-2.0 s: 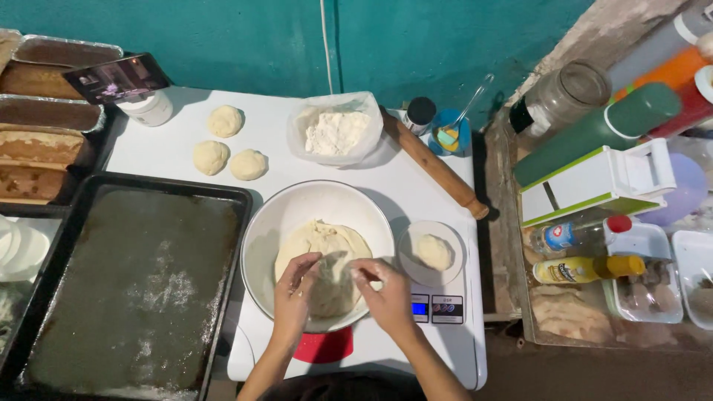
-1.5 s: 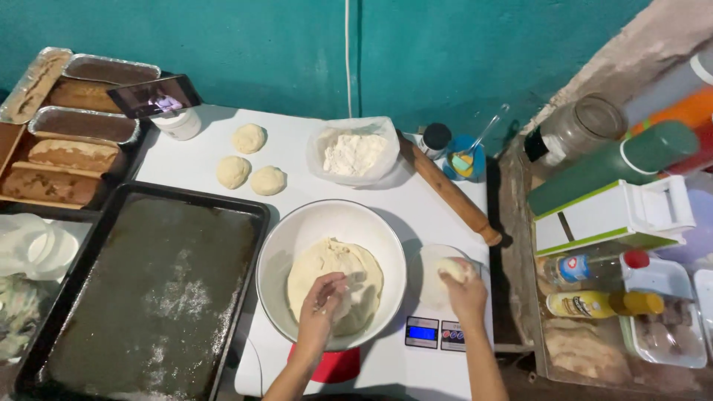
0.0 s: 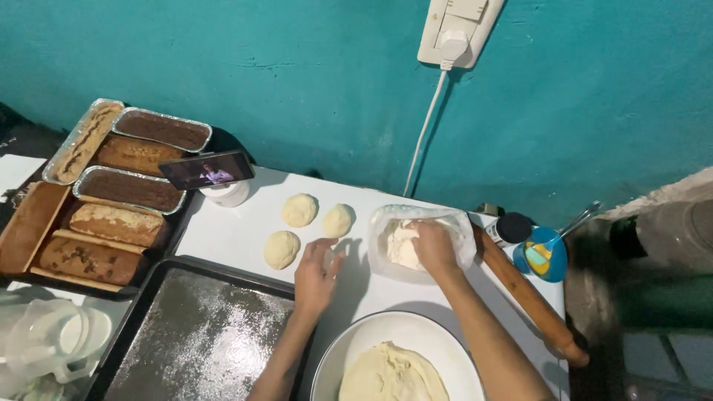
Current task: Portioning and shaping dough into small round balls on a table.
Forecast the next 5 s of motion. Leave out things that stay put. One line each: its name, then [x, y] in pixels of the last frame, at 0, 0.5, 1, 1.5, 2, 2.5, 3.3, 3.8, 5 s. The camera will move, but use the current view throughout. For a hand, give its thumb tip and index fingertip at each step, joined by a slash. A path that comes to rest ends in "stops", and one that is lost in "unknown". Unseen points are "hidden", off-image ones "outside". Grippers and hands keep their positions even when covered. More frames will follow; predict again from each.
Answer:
torn dough portion: hidden hidden hidden hidden hidden hidden [414, 383] [422, 396] hidden
large dough mass: [391, 376] [391, 376] [391, 376] [391, 376] [391, 376] outside outside outside outside
left hand: [343, 255]/[336, 241] [382, 313]/[386, 295] [405, 371]/[416, 348] outside outside/[435, 397] outside/[363, 360] outside/[400, 367] outside/[424, 399] [437, 400]/[434, 376]
right hand: [409, 243]/[408, 224] [422, 237]/[418, 224] [425, 394]/[415, 369] outside/[413, 393] outside/[420, 382] outside/[411, 372] [398, 389]/[404, 377] outside/[439, 373] outside/[416, 385]

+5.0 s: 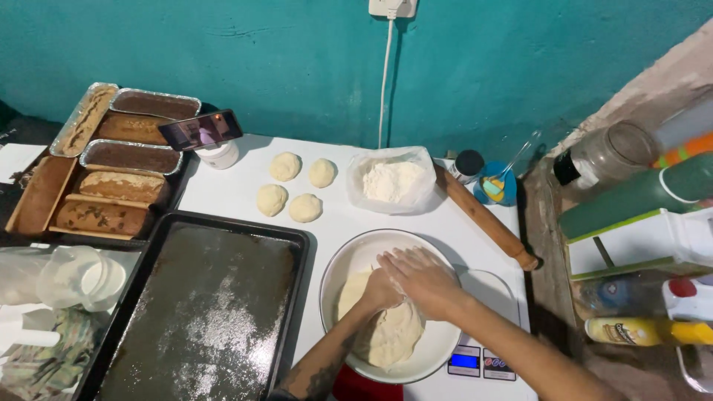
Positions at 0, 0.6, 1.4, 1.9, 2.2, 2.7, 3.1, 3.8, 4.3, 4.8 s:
torn dough portion: hidden [409, 282] [439, 287] [409, 318] [396, 310] [415, 322] [407, 347] [423, 342] [465, 324] [504, 307]
large dough mass: [384, 323] [386, 315] [385, 320] [378, 307] stops
left hand: [409, 291]/[407, 275] [414, 301]/[403, 285] [406, 292]/[390, 263] [430, 320]/[420, 311] [355, 284]/[395, 281] [383, 306]/[399, 306] [365, 310]/[418, 295] [366, 310]/[415, 290] [338, 300]/[360, 295] [340, 303]/[355, 295]
right hand: [406, 292]/[384, 255] [416, 286]/[416, 274] [424, 305]/[418, 278] [416, 308]/[401, 299] [430, 332]/[431, 276] [437, 298]/[429, 315] [389, 357]/[393, 332] [407, 341]/[407, 332] [475, 313]/[484, 286] [419, 340]/[419, 320]

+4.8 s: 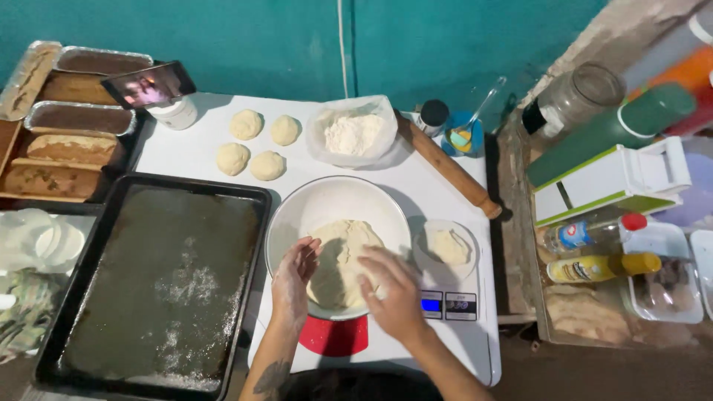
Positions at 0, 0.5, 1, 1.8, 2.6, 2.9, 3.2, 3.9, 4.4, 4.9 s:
left hand: [292, 247]/[309, 240] [300, 247]/[313, 240] [317, 247]/[316, 237] [344, 258]/[344, 234] [339, 249]/[335, 243] [362, 266]/[359, 262] [353, 275]/[349, 266] [329, 251]/[331, 251] [340, 262]/[325, 248] [331, 265]/[335, 252]
right hand: [363, 275]/[363, 257] [330, 303]/[329, 285] [367, 237]/[366, 225] [355, 242]/[352, 240] [457, 236]/[455, 229] [363, 277]/[359, 249] [357, 280]/[358, 263] [430, 249]/[438, 235] [458, 254]/[465, 243] [450, 258]/[468, 240]

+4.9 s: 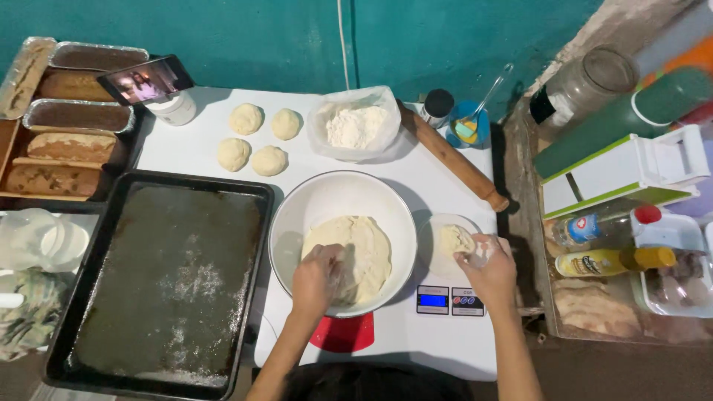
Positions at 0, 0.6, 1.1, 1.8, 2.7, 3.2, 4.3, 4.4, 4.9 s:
torn dough portion: [456, 241] [456, 241] [456, 241] [456, 241] [457, 242] [393, 260] [293, 255] [293, 274] [292, 263]
left hand: [335, 267]/[339, 254] [355, 271]/[352, 253] [337, 262]/[339, 252] [337, 265]/[338, 252] [352, 277]/[359, 263] [387, 268]/[384, 226] [274, 244]/[311, 223] [273, 245]/[312, 226] [272, 249]/[308, 221]
right hand: [455, 257]/[473, 238] [373, 274]/[372, 263] [361, 289]/[358, 276] [359, 297]/[355, 290] [445, 245]/[459, 221] [431, 249]/[410, 239] [315, 264]/[314, 245] [293, 270]/[302, 247] [325, 275]/[323, 250]

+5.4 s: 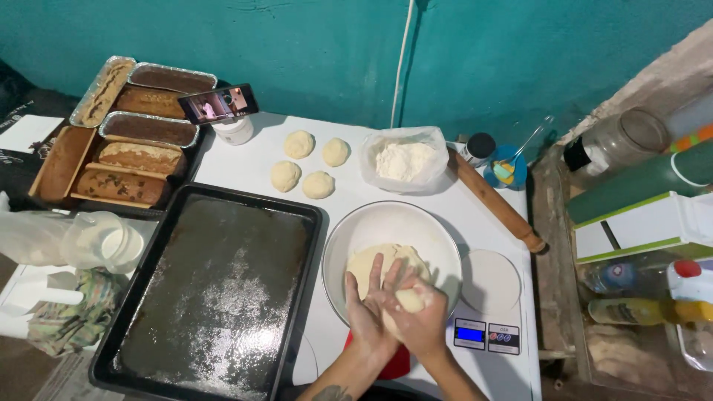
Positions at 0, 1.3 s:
left hand: [346, 274]/[382, 254] [363, 278]/[399, 264]
right hand: [378, 302]/[390, 297] [407, 279]/[398, 274]

